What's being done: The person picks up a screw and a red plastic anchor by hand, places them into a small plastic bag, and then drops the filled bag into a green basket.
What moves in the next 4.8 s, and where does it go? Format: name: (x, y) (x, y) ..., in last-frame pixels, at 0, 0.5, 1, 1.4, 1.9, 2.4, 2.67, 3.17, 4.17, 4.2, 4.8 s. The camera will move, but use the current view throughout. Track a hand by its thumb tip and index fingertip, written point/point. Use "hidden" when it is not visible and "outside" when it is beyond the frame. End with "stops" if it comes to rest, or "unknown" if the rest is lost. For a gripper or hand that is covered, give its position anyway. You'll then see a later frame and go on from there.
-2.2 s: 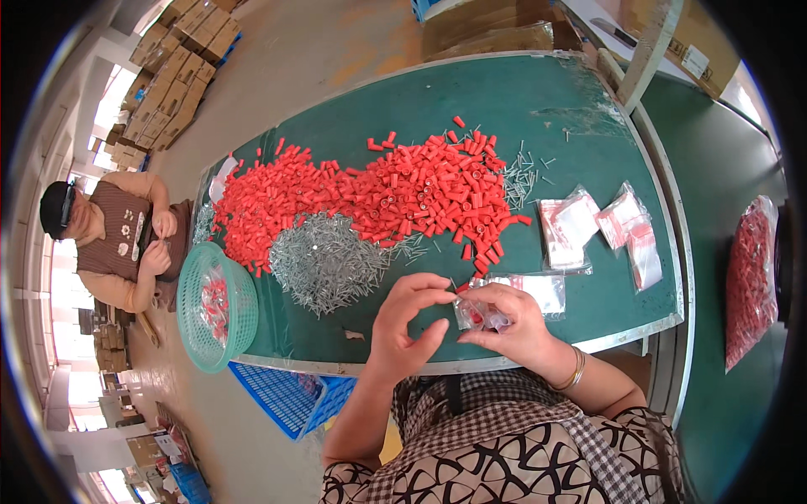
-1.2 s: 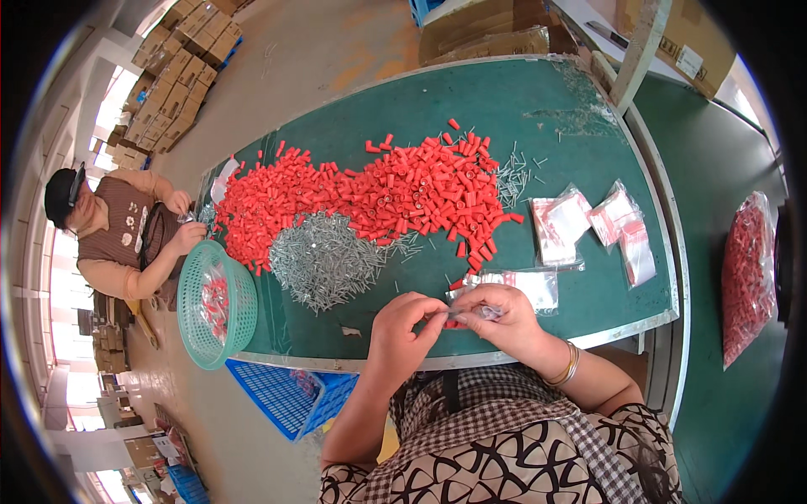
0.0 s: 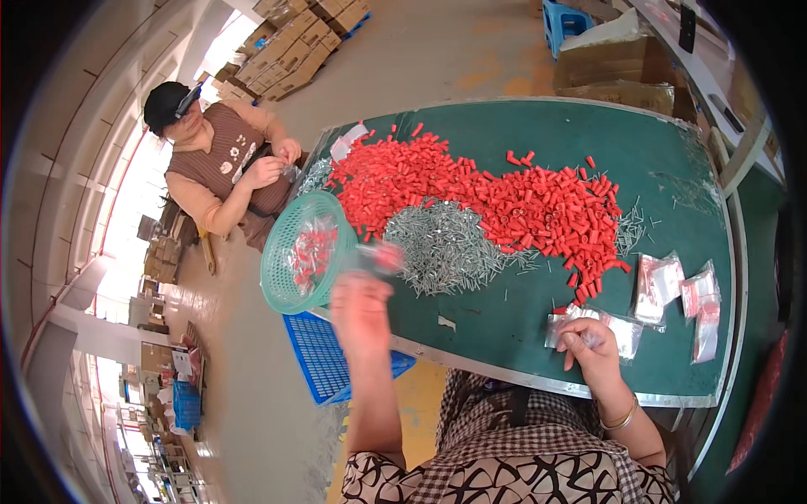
bunch of empty clear bags: (588, 339) (565, 337) (562, 343) (560, 339) (552, 339) (556, 339) (564, 347) hidden hidden hidden (584, 401)
small clear zip bag: hidden hidden hidden hidden (521, 318) (538, 340) (549, 364) (517, 327) (521, 309) stops
left hand: (356, 280)/(358, 274) (545, 335)/(547, 323) (547, 338)/(547, 329) (542, 329)/(543, 326) (501, 306)/(502, 305) (521, 333)/(531, 316) (538, 344)/(554, 328) (507, 318)/(511, 311) (511, 298)/(515, 289) (511, 298)/(515, 289) (518, 310)/(519, 292)
right hand: (566, 336)/(562, 334) (542, 343)/(542, 314) (540, 351)/(539, 315) (542, 348)/(538, 312) (554, 334)/(538, 320) (550, 341)/(536, 326) (564, 346)/(541, 317) (543, 399)/(549, 370) (560, 404)/(548, 390) (556, 401)/(541, 387) (575, 396)/(570, 390)

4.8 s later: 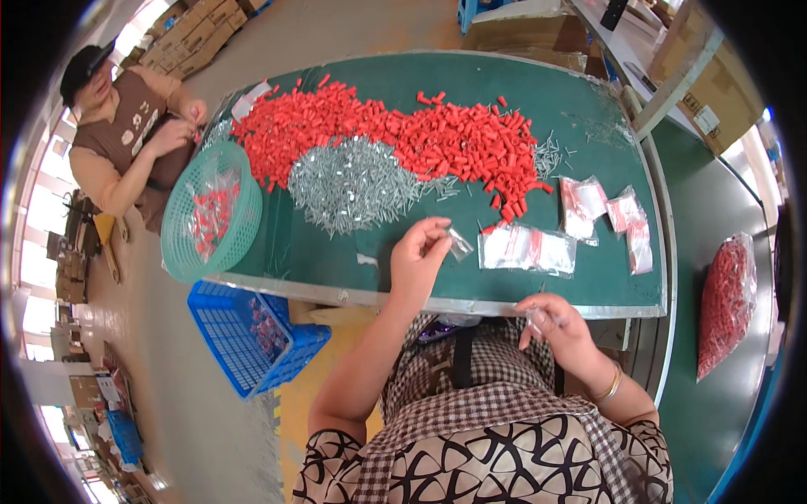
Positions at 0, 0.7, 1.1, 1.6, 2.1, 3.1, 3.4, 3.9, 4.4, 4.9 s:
bunch of empty clear bags: (540, 321) (496, 229) (498, 233) (500, 232) (498, 235) (493, 239) (495, 236) (494, 246) (488, 247) (486, 254)
small clear zip bag: (456, 243) (452, 229) (458, 241) (457, 249) (462, 256) (458, 255) (456, 252) (463, 221) (462, 235) (463, 250)
left hand: (447, 242)/(445, 223) (436, 229)/(432, 208) (442, 239)/(444, 222) (453, 243)/(455, 240) (456, 245)/(458, 240) (456, 242)/(457, 241) (449, 241)/(449, 241) (461, 245)/(457, 238) (443, 242)/(440, 240) (449, 250)/(446, 251)
right hand: (529, 318)/(521, 313) (480, 220)/(466, 212) (471, 243)/(461, 241) (470, 239)/(466, 237) (470, 237)/(473, 246) (468, 246)/(470, 251) (470, 241)/(464, 248) (474, 247)/(481, 245) (471, 253)/(471, 221) (465, 275)/(459, 227)

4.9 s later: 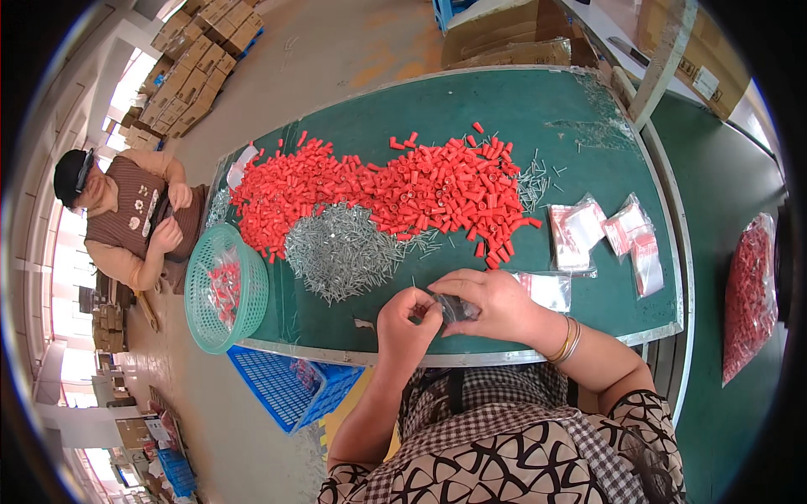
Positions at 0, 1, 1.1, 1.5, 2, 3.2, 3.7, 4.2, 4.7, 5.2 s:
bunch of empty clear bags: (469, 310) (478, 285) (481, 282) (503, 256) (503, 254) (479, 298) (468, 314) (483, 283) (477, 294) (484, 275)
small clear zip bag: (448, 307) (457, 286) (460, 283) (480, 255) (478, 252) (454, 300) (444, 316) (459, 283) (453, 296) (462, 276)
left hand: (435, 306)/(433, 309) (427, 262)/(426, 256) (430, 261)/(430, 255) (427, 253)/(425, 250) (433, 265)/(434, 262) (422, 246)/(419, 234) (462, 223)/(463, 207) (435, 283)/(436, 271) (448, 240)/(443, 219) (432, 264)/(427, 244)
right hand: (451, 332)/(437, 289) (453, 310)/(450, 274) (457, 308)/(454, 272) (471, 280)/(472, 240) (471, 276)/(472, 238) (451, 324)/(443, 283) (446, 342)/(434, 302) (452, 309)/(448, 270) (449, 322)/(441, 284) (453, 302)/(451, 265)

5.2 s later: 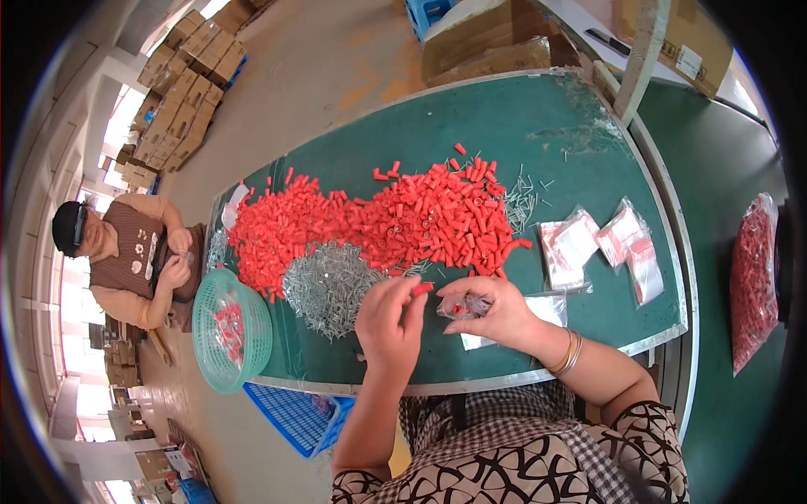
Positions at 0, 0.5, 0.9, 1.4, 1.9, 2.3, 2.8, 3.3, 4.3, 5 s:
small clear zip bag: (454, 307) (455, 308) (447, 314) (447, 322) (439, 325) hidden hidden hidden hidden hidden
red plastic anchor: (422, 289) (454, 300) hidden hidden hidden hidden hidden hidden hidden hidden
left hand: (423, 299)/(415, 281) (465, 323)/(456, 309) (428, 319)/(430, 309) (435, 319)/(434, 314) (420, 327)/(417, 325) (273, 344)/(273, 331) (442, 315)/(435, 304) (448, 315)/(443, 309) (450, 316)/(443, 314) (446, 320)/(449, 316)
right hand: (447, 335)/(443, 297) (454, 322)/(447, 287) (451, 317)/(448, 304) (453, 316)/(452, 314) (451, 319)/(447, 317) (459, 321)/(439, 301) (456, 324)/(432, 286) (456, 324)/(430, 288) (462, 321)/(449, 305) (456, 320)/(466, 326)

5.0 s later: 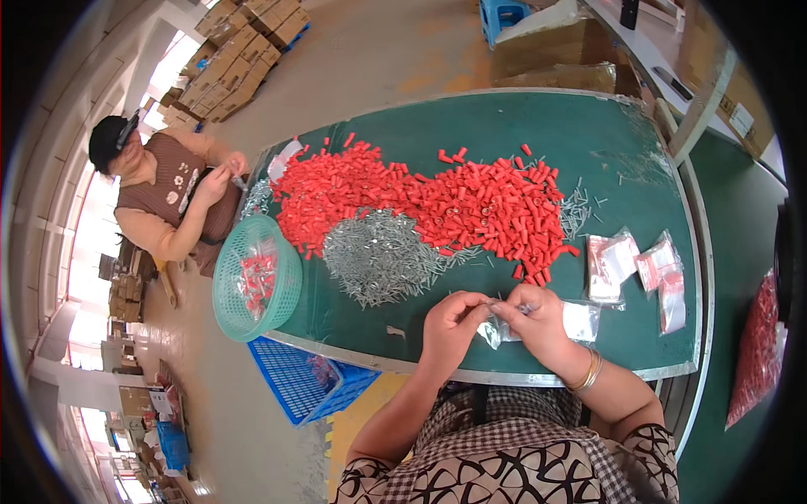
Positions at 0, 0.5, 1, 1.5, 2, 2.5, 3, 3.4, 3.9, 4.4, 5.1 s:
bunch of empty clear bags: (526, 307) (518, 303) (519, 305) (518, 305) (515, 313) (510, 316) (507, 315) (508, 311) (510, 310) (504, 313) (503, 312)
small clear zip bag: (490, 328) (478, 316) (486, 315) (479, 314) (480, 301) (477, 307) (480, 309) (479, 308) (483, 299) stops
left hand: (484, 309)/(487, 305) (471, 303)/(473, 301) (477, 305)/(479, 302) (472, 304)/(472, 302) stops
right hand: (496, 308)/(503, 317) (492, 303)/(488, 309) (492, 308)/(494, 311) (494, 310)/(492, 313) (493, 313)/(498, 312) (490, 318)/(488, 305) (496, 318)/(494, 312) (493, 322)/(495, 321) (491, 315)/(496, 316) stops

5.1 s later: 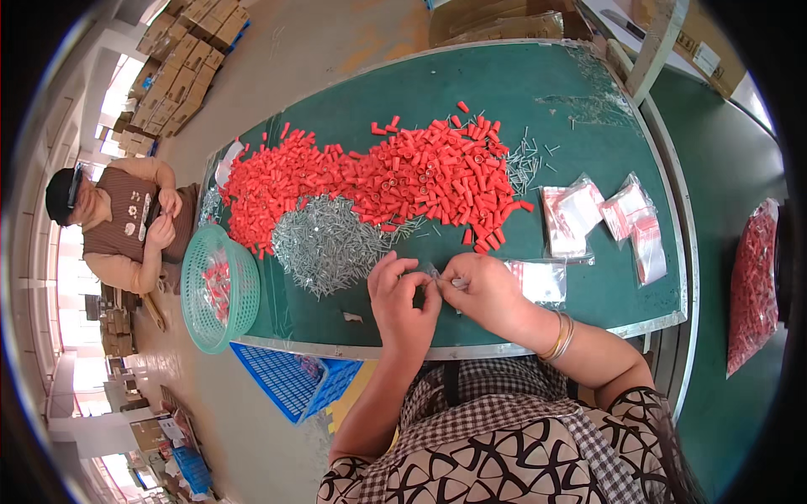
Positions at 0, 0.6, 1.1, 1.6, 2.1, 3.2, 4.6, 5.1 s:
small clear zip bag: (432, 273) (426, 272) (448, 262) (444, 268) (436, 261) (437, 286) (446, 288) (444, 286)
pinch of silver screws: hidden hidden hidden hidden hidden hidden (403, 233) (421, 277)
left hand: (427, 285)/(425, 281) (422, 286)/(418, 278) (440, 290)/(436, 276) (435, 287)/(434, 285) (427, 284)/(425, 288) (427, 293)/(425, 299) (399, 233)/(399, 228) (406, 267)/(412, 264)
right hand: (444, 288)/(451, 284) (443, 283)/(447, 288) (442, 281)/(454, 288) (440, 283)/(452, 288) (440, 287)/(454, 290) (443, 310)/(430, 267) (446, 310)/(441, 275) (445, 306)/(440, 271)

